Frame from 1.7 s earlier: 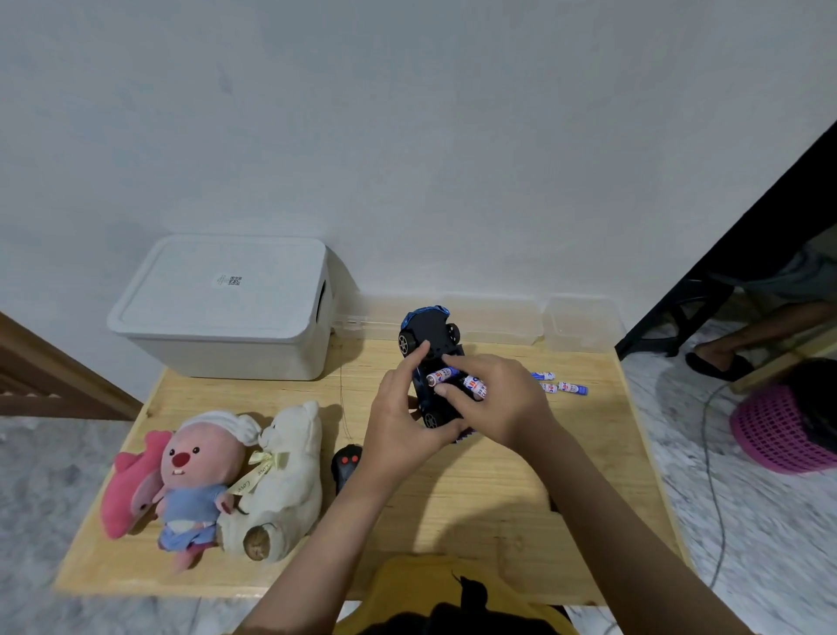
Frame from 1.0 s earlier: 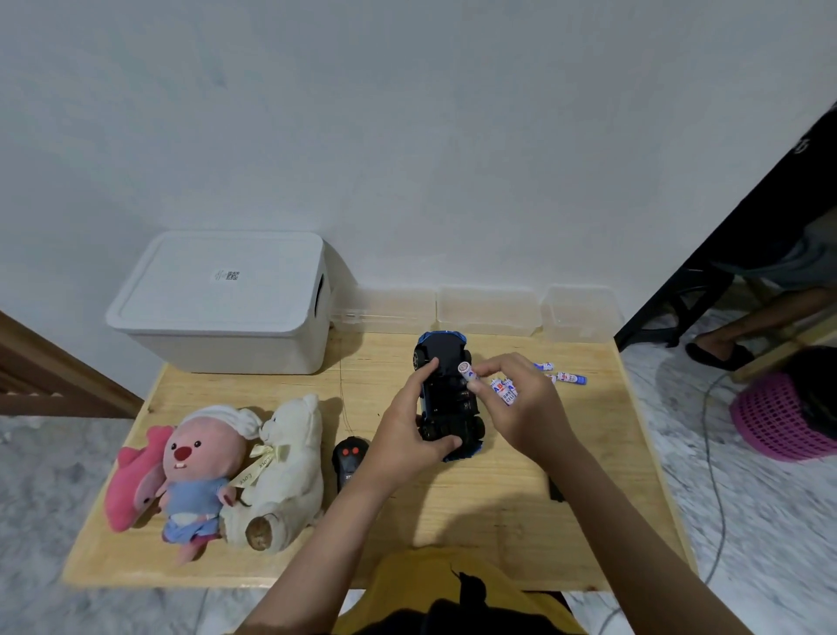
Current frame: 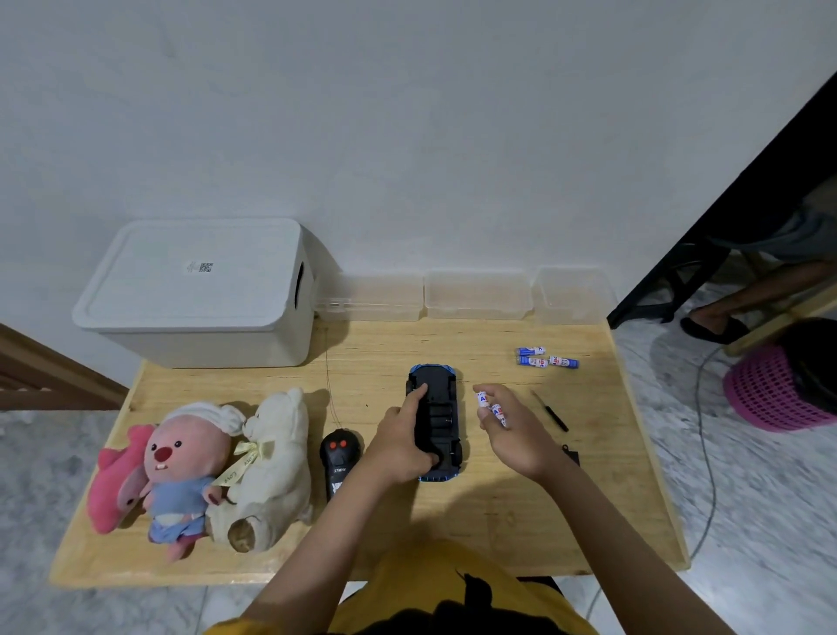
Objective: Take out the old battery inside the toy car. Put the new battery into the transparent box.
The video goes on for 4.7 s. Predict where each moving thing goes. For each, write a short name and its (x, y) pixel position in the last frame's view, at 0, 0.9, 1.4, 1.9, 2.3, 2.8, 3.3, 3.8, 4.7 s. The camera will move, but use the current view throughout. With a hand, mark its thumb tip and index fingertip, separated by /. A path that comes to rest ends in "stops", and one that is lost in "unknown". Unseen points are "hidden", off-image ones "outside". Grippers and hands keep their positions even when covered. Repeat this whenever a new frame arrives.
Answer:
blue and black toy car: (437, 422) (436, 395) stops
bunch of blue and white batteries: (493, 408) (634, 333) (621, 321) (610, 312) (606, 314) (603, 315) (603, 315) (605, 314) (623, 274)
small transparent lidded box: (573, 295) (573, 295) (573, 295) (576, 293) (575, 293) (573, 292) (575, 293) (577, 293) (584, 281)
left hand: (436, 457)/(425, 381) (563, 347)/(544, 306) (562, 310)/(557, 275) (557, 319)/(550, 288) (559, 327)/(551, 295) (553, 326)/(547, 296) (559, 324)/(549, 293) (556, 326)/(548, 295) (561, 329)/(553, 245)
right hand: (479, 404)/(470, 387) (606, 318)/(609, 330) (598, 304)/(590, 285) (595, 304)/(588, 288) (594, 309)/(590, 292) (594, 312)/(592, 298) (592, 312)/(591, 295) (594, 310)/(591, 295) (595, 268)/(624, 263)

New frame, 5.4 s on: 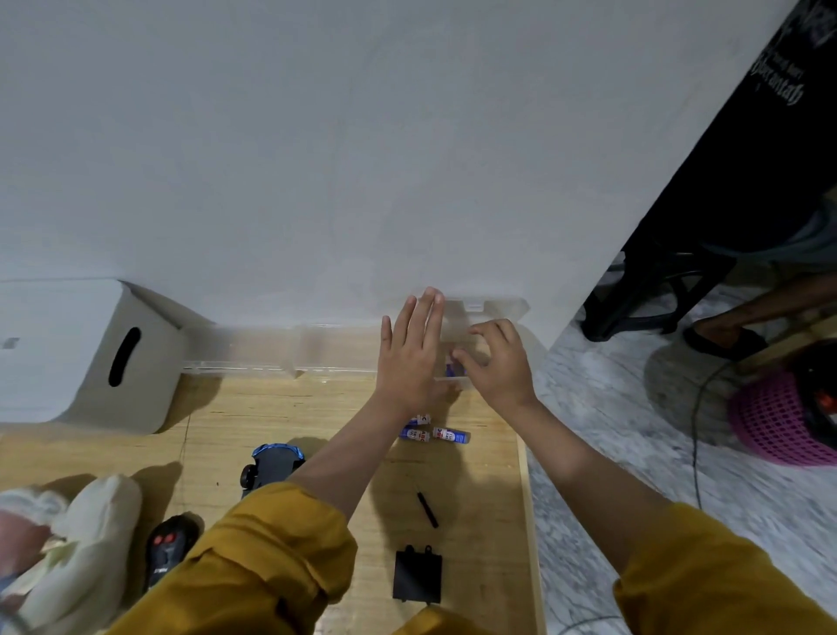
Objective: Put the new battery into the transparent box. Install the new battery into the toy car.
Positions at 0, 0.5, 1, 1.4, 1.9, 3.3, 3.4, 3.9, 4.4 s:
blue and black toy car: (273, 470) (273, 470) (273, 470) (273, 470) (273, 470) (273, 529) (267, 533) (259, 540) (228, 538)
bunch of blue and white batteries: (433, 432) (433, 432) (433, 432) (433, 432) (433, 432) (320, 491) (311, 498) (288, 523) (253, 516)
small transparent lidded box: (476, 336) (472, 347) (471, 346) (470, 347) (469, 354) stops
left hand: (468, 388)/(431, 300) (443, 382)/(442, 332) (438, 377)/(443, 366) (437, 380)/(445, 367) (369, 450)/(351, 403) (273, 541)/(247, 476) (277, 553)/(246, 479) (266, 588)/(256, 482) (241, 564)/(220, 482)
right hand: (457, 351)/(468, 335) (494, 341)/(478, 323) (468, 390)/(471, 368) (472, 381)/(474, 368) (407, 448)/(416, 404) (306, 487)/(316, 495) (297, 495)/(304, 505) (278, 512)/(289, 524) (249, 508)/(263, 502)

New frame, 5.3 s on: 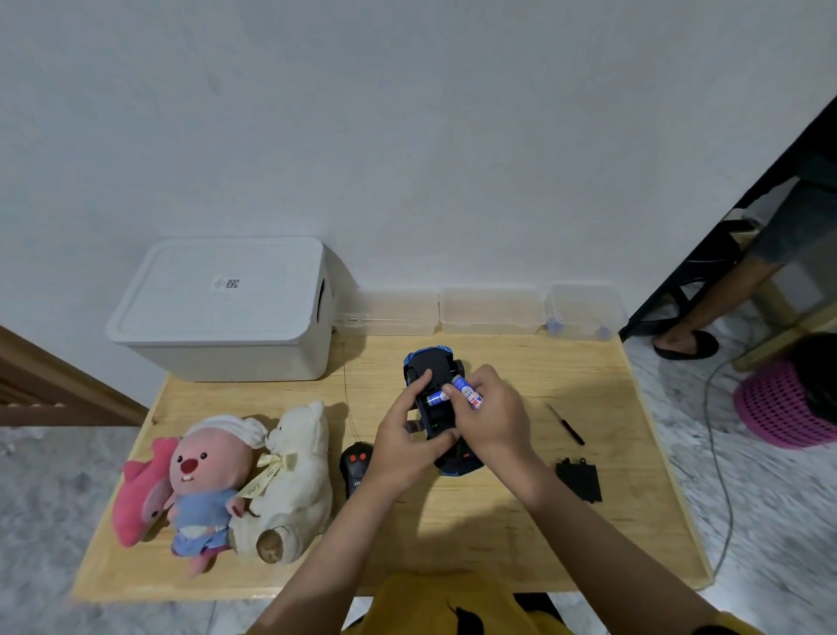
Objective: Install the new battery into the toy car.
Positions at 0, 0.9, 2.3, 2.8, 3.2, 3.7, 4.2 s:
blue and black toy car: (439, 410) (439, 405) (430, 400) (424, 402) (431, 403) stops
bunch of blue and white batteries: (458, 393) (449, 382) (434, 404) stops
left hand: (452, 434)/(434, 373) (447, 430)/(430, 369) (462, 447)/(418, 369) (449, 448)/(414, 369) (449, 449)/(419, 369) stops
right hand: (448, 384)/(464, 390) (437, 378)/(440, 362) (448, 408)/(458, 410) (437, 408)/(454, 415) (434, 387)/(448, 394) (435, 383)/(470, 412) (449, 377)/(463, 398)

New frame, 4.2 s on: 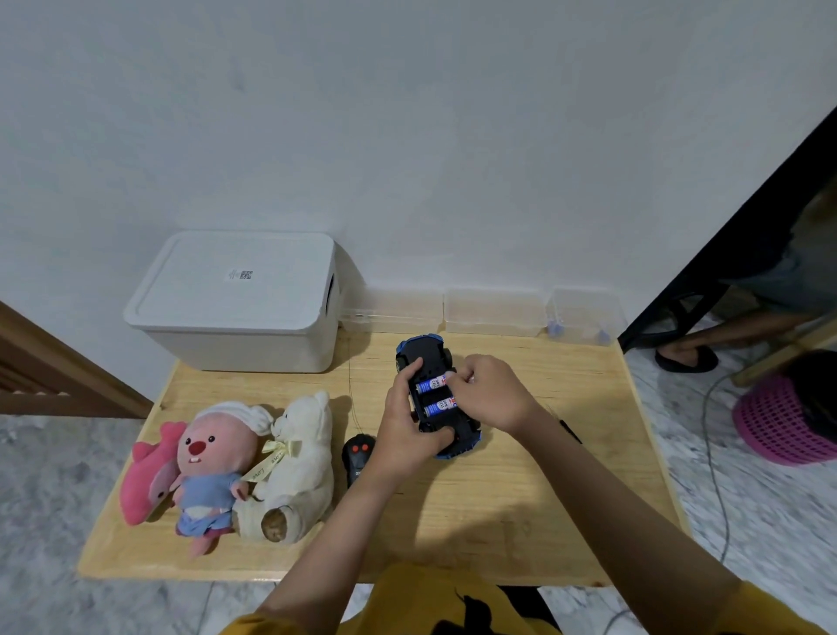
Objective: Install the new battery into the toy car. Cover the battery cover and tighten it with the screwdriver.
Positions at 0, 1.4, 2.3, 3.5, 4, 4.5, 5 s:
blue and black toy car: (437, 395) (430, 347) (438, 352) (456, 429) (466, 437) (479, 412) (476, 406)
bunch of blue and white batteries: (435, 394) (434, 344) (433, 352) (456, 428) (467, 435) (476, 421) hidden
black battery cover: (578, 472) (578, 472) (578, 472) (576, 476) (570, 463) (498, 402) (489, 401)
left hand: (450, 434)/(427, 363) (470, 388)/(424, 321) (465, 389)/(431, 319) (460, 475)/(450, 400) (476, 484)/(457, 402) (486, 463)/(470, 371) (479, 454)/(464, 367)
right hand: (452, 371)/(466, 390) (439, 343)/(429, 325) (429, 353)/(423, 342) (567, 485)/(595, 465) (577, 456)/(587, 452) (504, 395)/(512, 384) (493, 395)/(498, 380)

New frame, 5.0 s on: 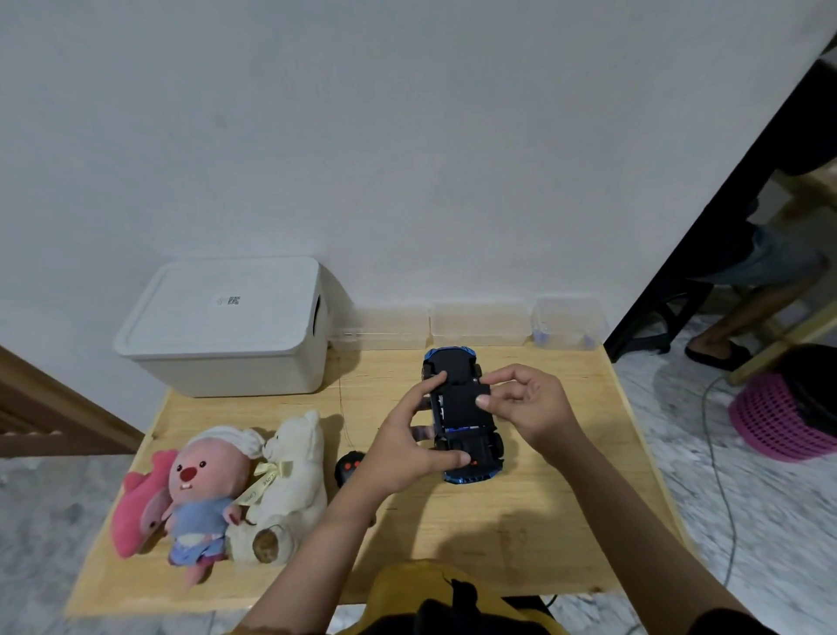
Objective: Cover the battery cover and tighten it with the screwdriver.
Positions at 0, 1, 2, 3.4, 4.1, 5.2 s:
blue and black toy car: (462, 414) (450, 401) (448, 401) (436, 403) (433, 405) (406, 408)
bunch of blue and white batteries: hidden hidden hidden hidden (433, 418) (402, 400)
black battery cover: (466, 405) (450, 394) (448, 394) (433, 400) (440, 396) (448, 397)
left hand: (467, 461)/(448, 377) (454, 447)/(439, 365) (453, 446)/(440, 364) (428, 394)/(430, 368) (412, 388)/(425, 373) (419, 390)/(391, 381)
right hand: (477, 402)/(481, 387) (461, 391)/(465, 377) (461, 387)/(464, 376) (445, 393)/(453, 379) (464, 393)/(469, 385) (471, 393)/(475, 386)

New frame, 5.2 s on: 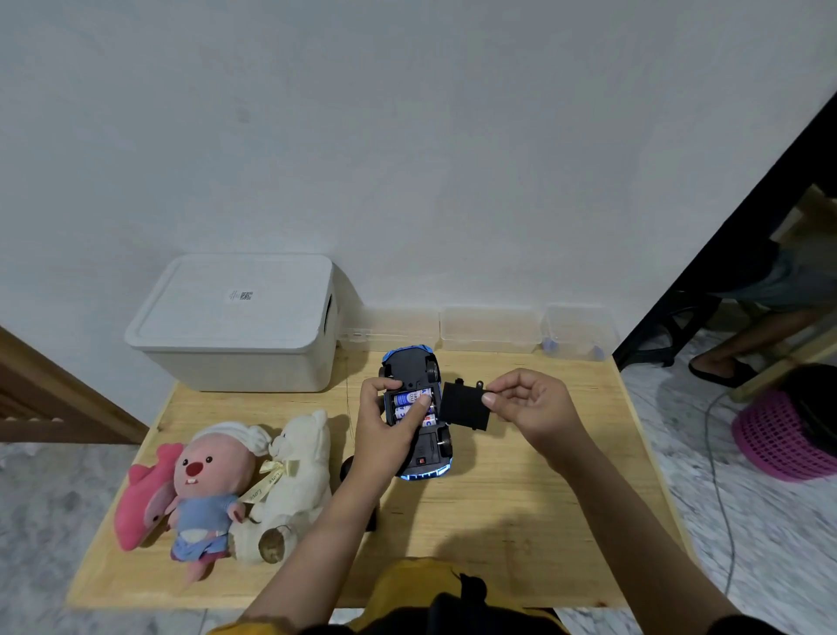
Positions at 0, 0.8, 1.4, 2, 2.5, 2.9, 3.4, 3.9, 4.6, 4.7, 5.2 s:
blue and black toy car: (417, 412) (429, 409) (443, 405) (443, 400) (442, 397) (443, 396) (442, 396) (438, 404) (432, 422) (432, 423) (446, 388)
black battery cover: (464, 405) (464, 396) (451, 402) (444, 396) (445, 392) (446, 391) (444, 391) (439, 403) (434, 419) (434, 419) (448, 383)
small black screwdriver: (566, 443) (566, 443) (566, 443) (566, 443) (566, 443) (566, 443) (566, 443) (566, 443) (565, 439) (566, 437) (525, 357)
left hand: (431, 395)/(402, 384) (426, 404)/(415, 389) (448, 432)/(432, 376) (446, 429)/(434, 367) (445, 424)/(435, 365) (446, 423)/(436, 364) (444, 409)/(434, 363) (426, 395)/(431, 376) (421, 409)/(427, 380) (420, 409)/(426, 381) (436, 381)/(433, 342)
right hand: (484, 401)/(488, 393) (484, 390)/(486, 385) (471, 394)/(474, 387) (463, 388)/(467, 379) (465, 383)/(467, 375) (467, 382)/(468, 374) (460, 382)/(461, 373) (453, 392)/(464, 387) (567, 445)/(572, 442) (569, 442)/(572, 441) (517, 364)/(515, 355)

